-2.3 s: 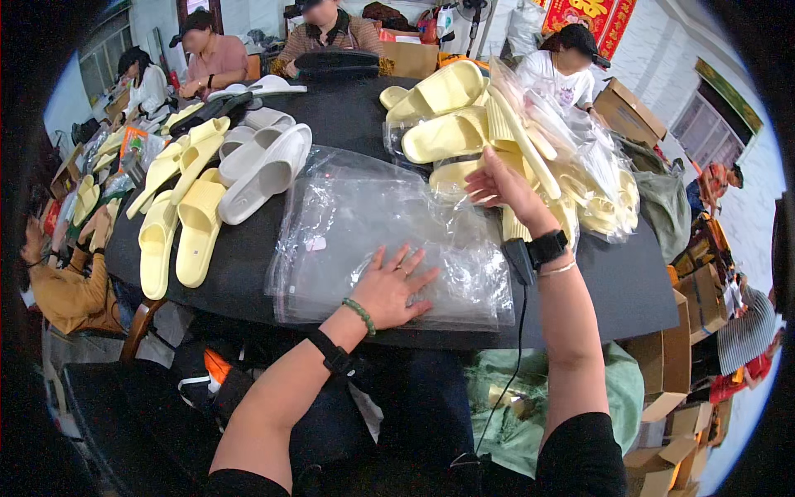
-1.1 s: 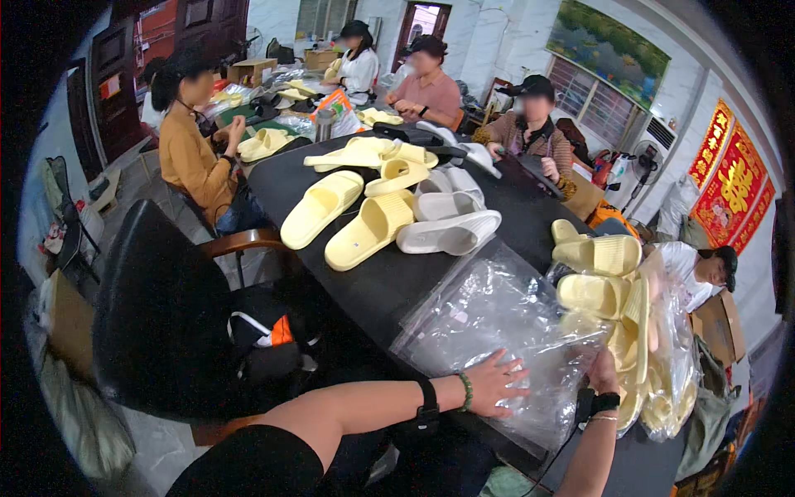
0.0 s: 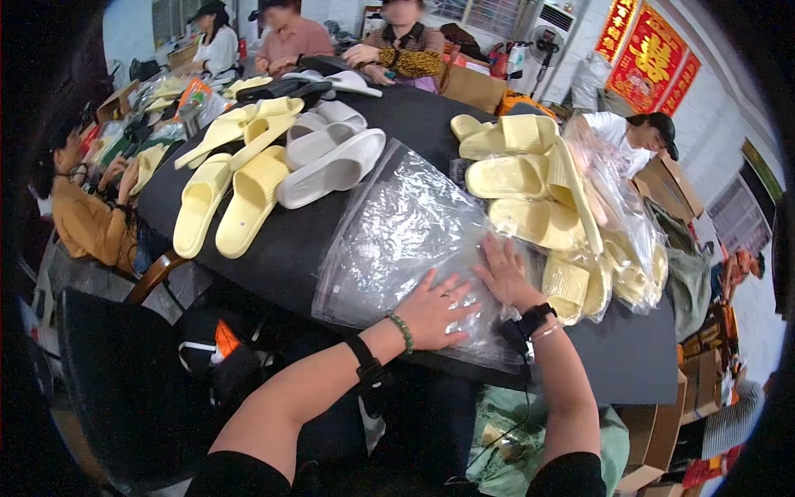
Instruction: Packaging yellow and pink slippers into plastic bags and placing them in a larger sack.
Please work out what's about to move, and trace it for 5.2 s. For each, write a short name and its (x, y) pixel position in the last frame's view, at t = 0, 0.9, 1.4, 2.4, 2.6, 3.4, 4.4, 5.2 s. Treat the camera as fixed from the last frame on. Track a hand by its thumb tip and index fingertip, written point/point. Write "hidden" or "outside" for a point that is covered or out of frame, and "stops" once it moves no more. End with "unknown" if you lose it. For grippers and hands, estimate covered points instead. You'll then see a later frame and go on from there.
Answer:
clear plastic bag: (410, 248) (430, 252) (445, 276) (431, 271) stops
left hand: (465, 335)/(478, 304) (475, 315)/(491, 279) (428, 258)/(428, 224) unknown
right hand: (478, 267)/(487, 238) (476, 320)/(492, 270) (491, 315)/(503, 271) (493, 284)/(520, 242) (486, 328)/(509, 260) (476, 334)/(499, 292) (475, 328)/(503, 290) (470, 315)/(497, 282)

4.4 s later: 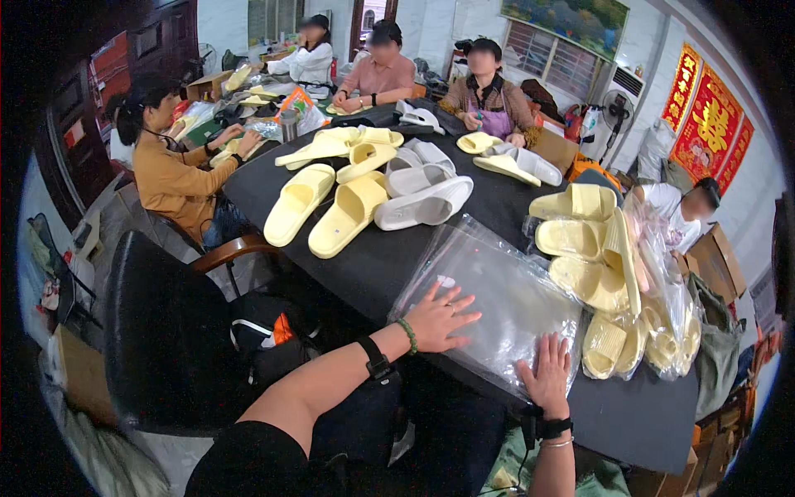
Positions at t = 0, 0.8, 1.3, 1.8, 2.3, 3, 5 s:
yellow slipper: (621, 258) (621, 258) (621, 258) (621, 258) (621, 258) (621, 258) (664, 186)
left hand: (466, 342)/(478, 314) (468, 335)/(476, 307) (474, 329)/(487, 299) (480, 357)/(497, 328) (479, 368)/(505, 340) (467, 367)/(492, 343) (485, 364)/(501, 319)
right hand: (519, 366)/(549, 337) (517, 355)/(545, 330) (520, 350)/(549, 325) (520, 360)/(549, 335) (521, 363)/(550, 337) (520, 363)/(549, 338) (699, 239)/(694, 234)

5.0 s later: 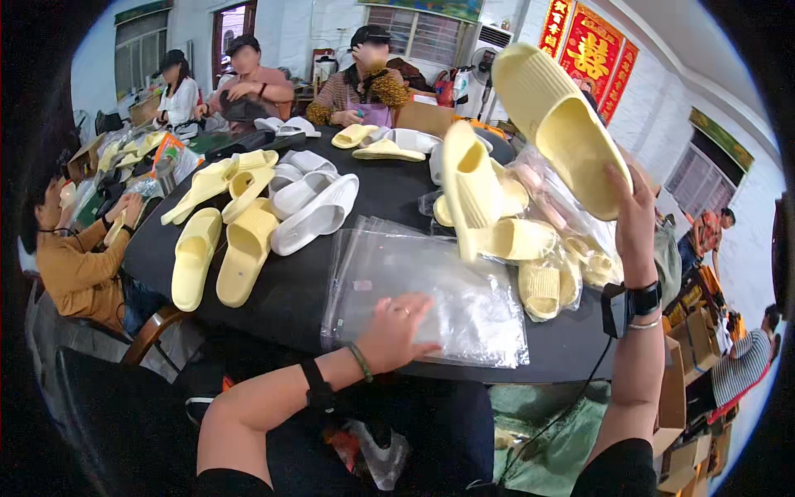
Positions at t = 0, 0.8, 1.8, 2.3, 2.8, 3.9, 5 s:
yellow slipper: (562, 128) (520, 211) (272, 154) stops
yellow slipper: (470, 186) (395, 235) (227, 179) (236, 183) stops
pair of yellow slippers: (507, 221) (507, 221) (507, 221) (507, 221) (507, 221) (508, 157) (411, 284)
clear plastic bag: (507, 224) (507, 224) (507, 224) (507, 224) (507, 224) (510, 154) (420, 287)
left hand: (436, 351)/(433, 303) (420, 318)/(426, 316) (235, 184)/(242, 191) (400, 295)/(401, 262) unknown
right hand: (611, 168)/(604, 164) (598, 243)/(584, 230) (474, 340)/(481, 311) (474, 333)/(481, 307) (501, 301)/(502, 288) (582, 174)/(574, 179) (494, 310)/(495, 309)

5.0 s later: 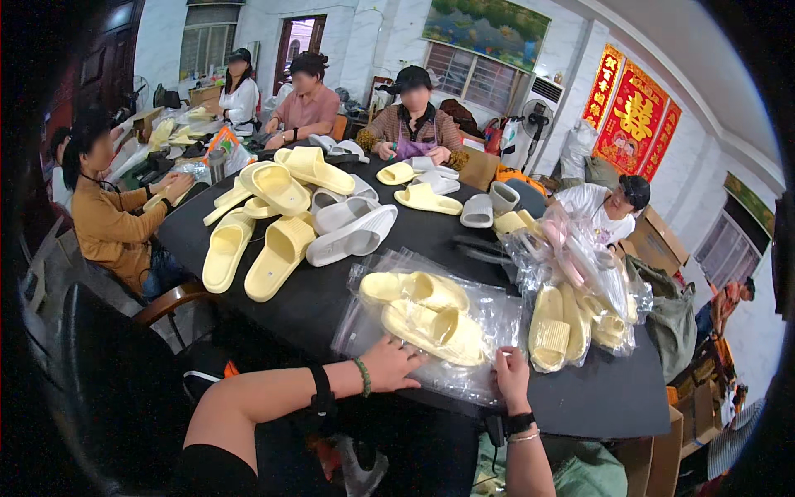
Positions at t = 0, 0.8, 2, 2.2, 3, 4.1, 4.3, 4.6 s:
left hand: (418, 384)/(426, 355) (389, 309)/(376, 281) (420, 324)/(400, 325) (423, 337)/(412, 334) (372, 300)/(372, 303) (384, 288)/(387, 293) (390, 305)/(390, 304) (386, 307)/(387, 305)
right hand: (499, 352)/(501, 352) (498, 350)/(497, 351) (493, 356)/(495, 359) (504, 360)/(504, 364) (519, 361)/(517, 367) (517, 310)/(523, 299) (519, 311)/(532, 294) (489, 323)/(507, 287)

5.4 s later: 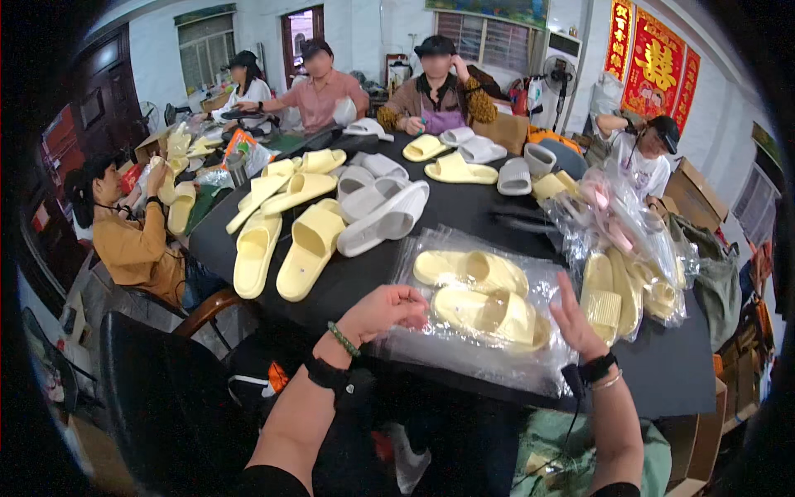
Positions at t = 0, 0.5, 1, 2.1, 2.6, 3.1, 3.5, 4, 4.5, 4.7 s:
pair of yellow slippers: (482, 296) (480, 295) (479, 294) (482, 299) (482, 300) (464, 303) (385, 268) (443, 230) (463, 291) (447, 312)
clear plastic bag: (484, 306) (484, 303) (482, 303) (488, 307) (486, 309) (487, 316) (481, 312) (481, 325) (495, 308) (495, 308)
left hand: (421, 309)/(425, 308) (419, 309)/(421, 314) (416, 304)/(421, 306) (453, 316)/(472, 282) (486, 307)/(481, 285) (472, 302)/(455, 290) (390, 263)/(377, 254) (449, 223)/(434, 215) (479, 301)/(462, 290) (464, 313)/(448, 306)
right hand: (548, 308)/(559, 275) (536, 318)/(547, 292) (536, 320)/(549, 289) (523, 385)/(547, 310) (523, 387)/(545, 313) (523, 387)/(543, 315) stops

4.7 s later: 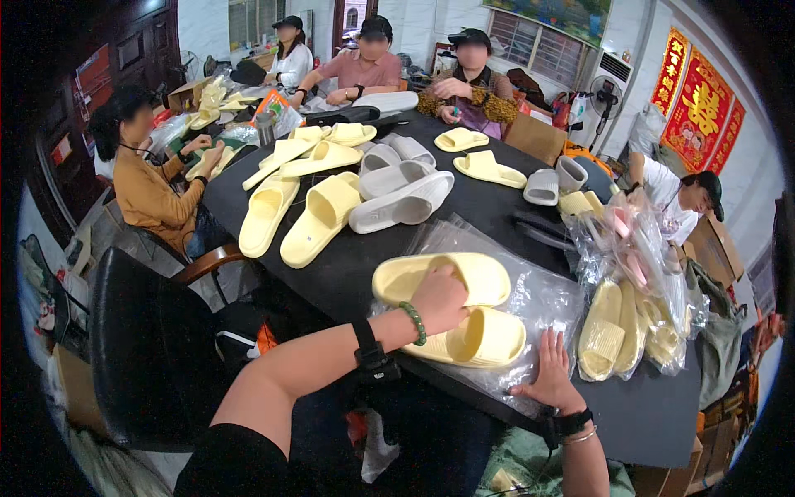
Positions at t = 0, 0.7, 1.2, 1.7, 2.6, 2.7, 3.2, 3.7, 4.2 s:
pair of yellow slippers: (450, 309) (448, 310) (444, 310) (498, 301) (445, 268) (442, 280) (430, 293) (430, 294) (402, 161)
left hand: (467, 314)/(452, 304) (458, 315)/(442, 307) (460, 317)/(440, 306) (512, 313)/(495, 296) (448, 268)/(430, 258) (445, 282)/(427, 271) (441, 296)/(422, 289) (441, 295)/(419, 288) (405, 166)/(392, 153)
right hand: (509, 396)/(550, 331) (520, 390)/(551, 322) (514, 392)/(553, 334) (502, 396)/(540, 354) (518, 388)/(543, 346) (523, 369)/(545, 328) (536, 332)/(568, 299) (500, 406)/(538, 358) (508, 399)/(539, 361)

